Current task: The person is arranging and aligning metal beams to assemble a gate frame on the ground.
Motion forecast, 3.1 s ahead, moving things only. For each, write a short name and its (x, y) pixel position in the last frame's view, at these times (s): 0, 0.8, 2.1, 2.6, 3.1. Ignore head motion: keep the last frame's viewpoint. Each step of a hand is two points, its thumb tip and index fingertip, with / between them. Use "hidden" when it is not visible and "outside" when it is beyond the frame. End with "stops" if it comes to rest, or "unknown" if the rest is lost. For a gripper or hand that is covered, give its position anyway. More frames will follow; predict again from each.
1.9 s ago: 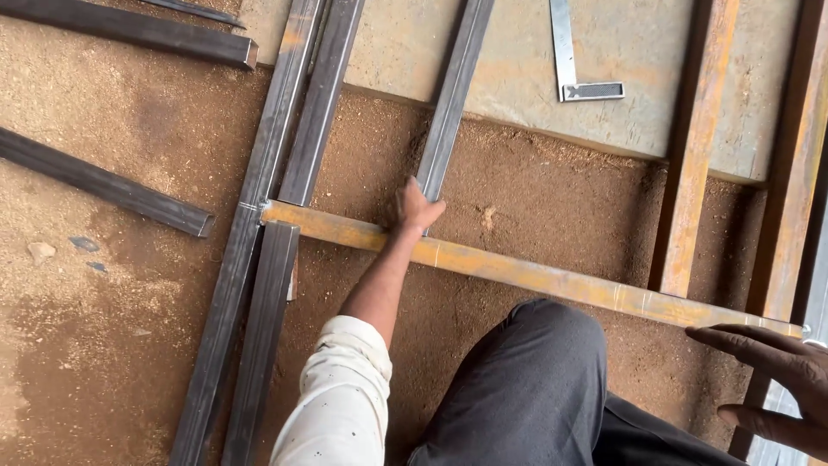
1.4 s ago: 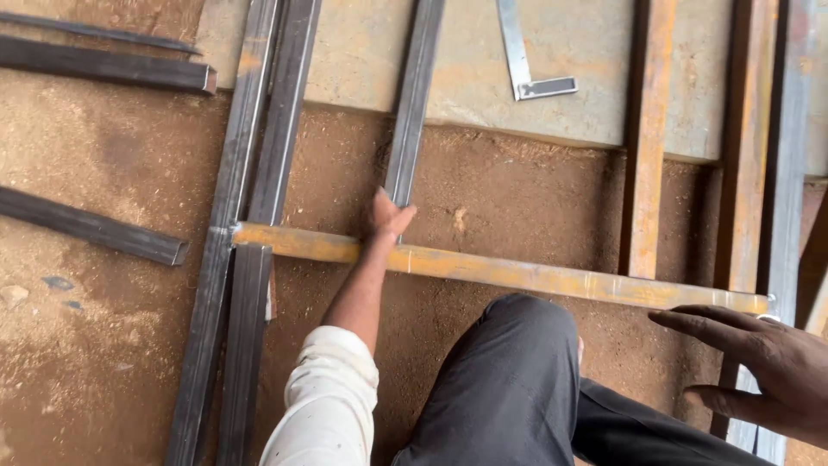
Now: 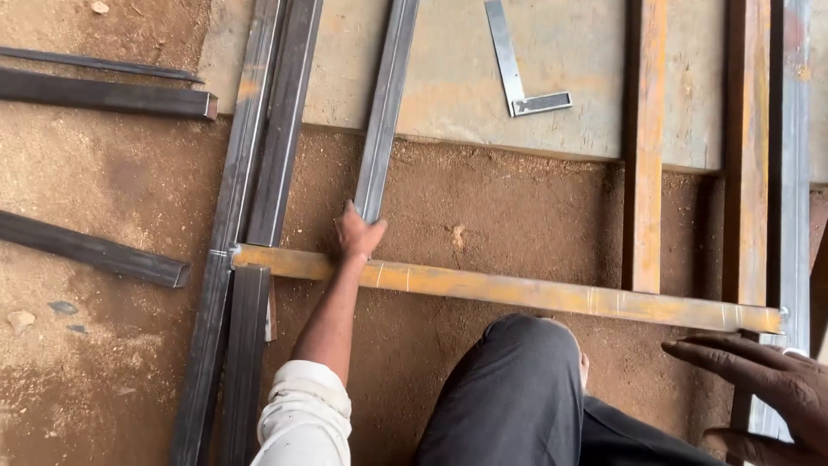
long grey steel tube: (388, 104) (379, 110) (401, 109) (393, 106) (403, 127)
left hand: (379, 230)/(352, 211) (384, 235)/(348, 214) (409, 239)/(368, 218) (399, 246)/(357, 226) (403, 254)/(365, 232)
right hand: (707, 441)/(669, 347) (716, 418)/(678, 357) unknown

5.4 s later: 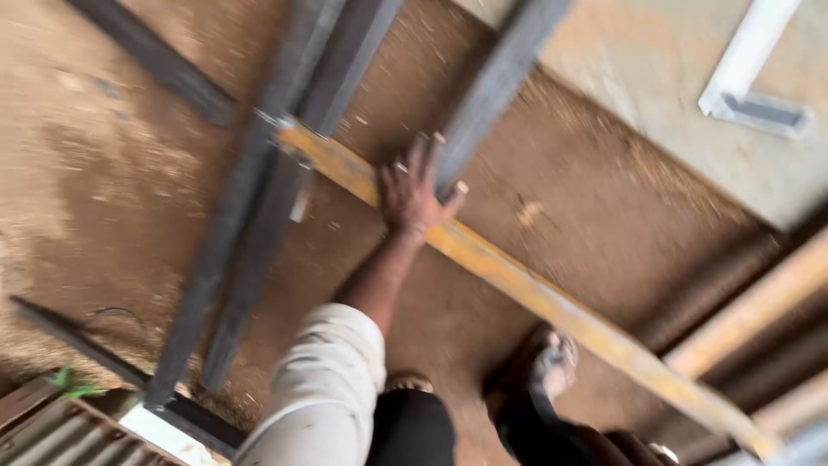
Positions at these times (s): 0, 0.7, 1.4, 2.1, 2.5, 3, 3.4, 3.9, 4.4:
short grey steel tube: (149, 52) (149, 52) (149, 52) (149, 52) (149, 52) (129, 10) (30, 22) (260, 240) (459, 347)
left hand: (457, 194)/(431, 138) (376, 358)/(330, 328) (342, 385)/(275, 361) (265, 190)/(241, 147) (346, 331)/(338, 302) (367, 343)/(370, 324) (216, 255)/(210, 245) (326, 353)/(333, 335) (355, 411)/(355, 364)

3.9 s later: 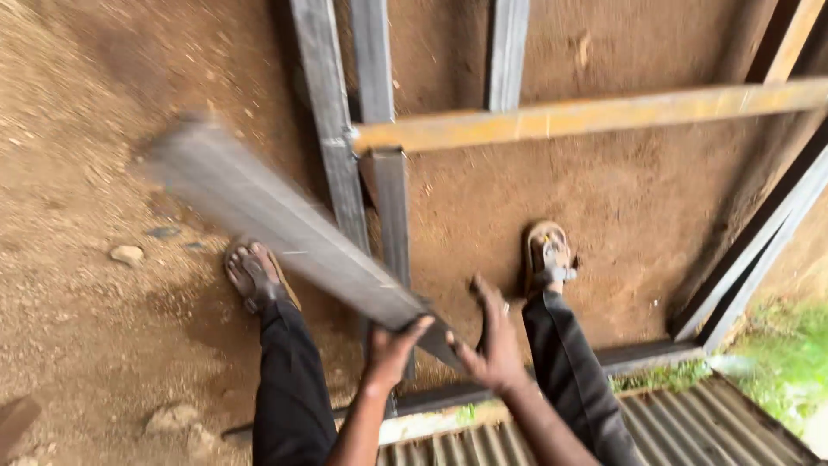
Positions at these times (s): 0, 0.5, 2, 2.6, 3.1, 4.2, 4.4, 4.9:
short grey steel tube: (317, 252) (534, 248) (534, 253) (530, 233) (530, 233) (530, 233) (525, 226) (534, 230)
short grey steel tube: (393, 239) (393, 239) (393, 239) (411, 235) (418, 239) (425, 253) stops
left hand: (421, 318)/(414, 303) (465, 355)/(441, 319) (457, 357)/(443, 336) (442, 349)/(417, 334) (447, 351)/(424, 333) (445, 345)/(423, 329) stops
right hand: (439, 345)/(459, 287) (487, 279)/(518, 246) (497, 259)/(540, 244) (406, 232)/(426, 209) (418, 227)/(421, 206) (478, 211)/(487, 203) (509, 205)/(562, 191) (493, 334)/(495, 301)

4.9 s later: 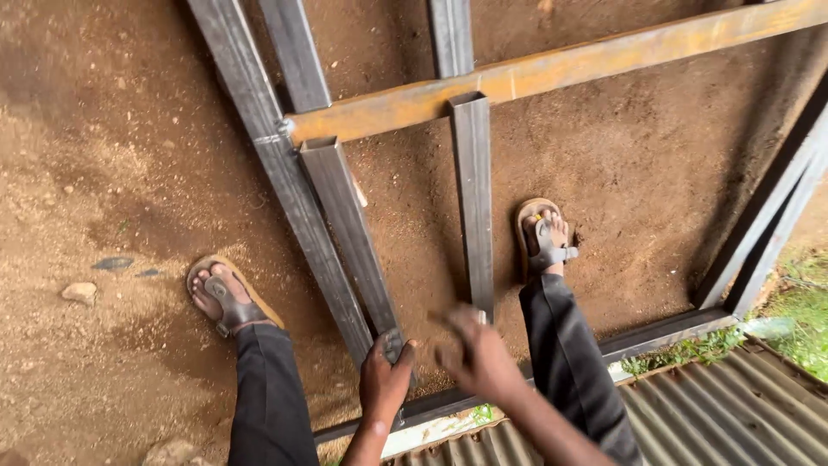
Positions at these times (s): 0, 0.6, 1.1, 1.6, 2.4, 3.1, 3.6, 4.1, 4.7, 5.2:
left hand: (413, 348)/(399, 338) (408, 343)/(387, 332) (403, 340)/(384, 331) (403, 337)/(384, 329) (405, 328)/(390, 318) (384, 332)/(370, 325) stops
right hand: (444, 341)/(442, 305) (439, 363)/(440, 326) (433, 365)/(432, 326) (437, 359)/(437, 324) (445, 340)/(451, 314) (440, 333)/(444, 305) stops

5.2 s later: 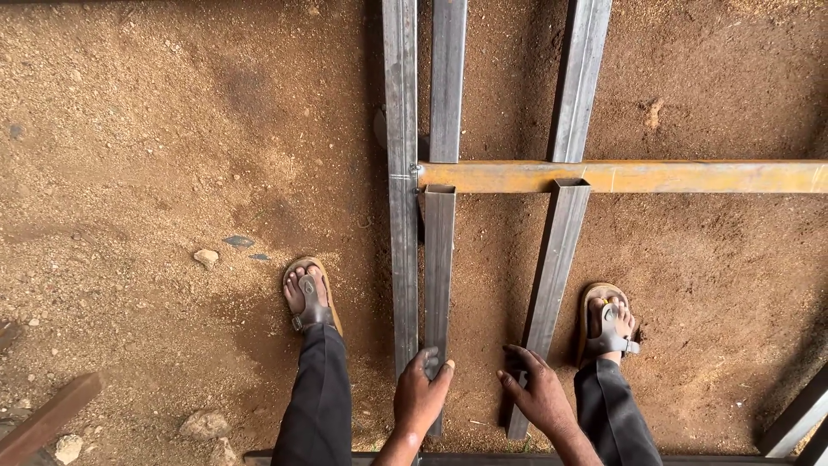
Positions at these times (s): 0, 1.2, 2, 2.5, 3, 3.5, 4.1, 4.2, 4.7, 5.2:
dark grey steel tube: hidden hidden hidden hidden (293, 36) (218, 315) (391, 332) (412, 273) (602, 250) outside
left hand: (452, 365)/(433, 352) (424, 337)/(451, 319) (450, 344)/(449, 337) (473, 334)/(463, 330) (472, 318)/(462, 315) (259, 343)/(279, 323) (480, 438)/(467, 369) (512, 425)/(484, 378) (596, 440)/(563, 392) outside
right hand: (499, 373)/(509, 348) (507, 370)/(516, 339) (505, 345)/(513, 320) (370, 70)/(368, 4) (403, 53)/outside (371, 413)/(360, 316) outside outside outside/(550, 453) outside

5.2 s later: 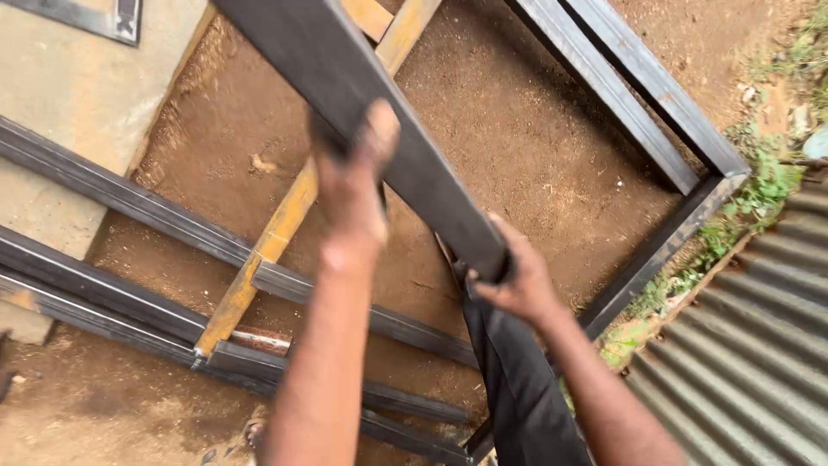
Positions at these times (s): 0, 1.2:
dark grey steel tube: (382, 136) (514, 114)
left hand: (409, 147)/(380, 119) (481, 65)/(464, 79)
right hand: (475, 288)/(500, 221) (594, 188)/(605, 159)

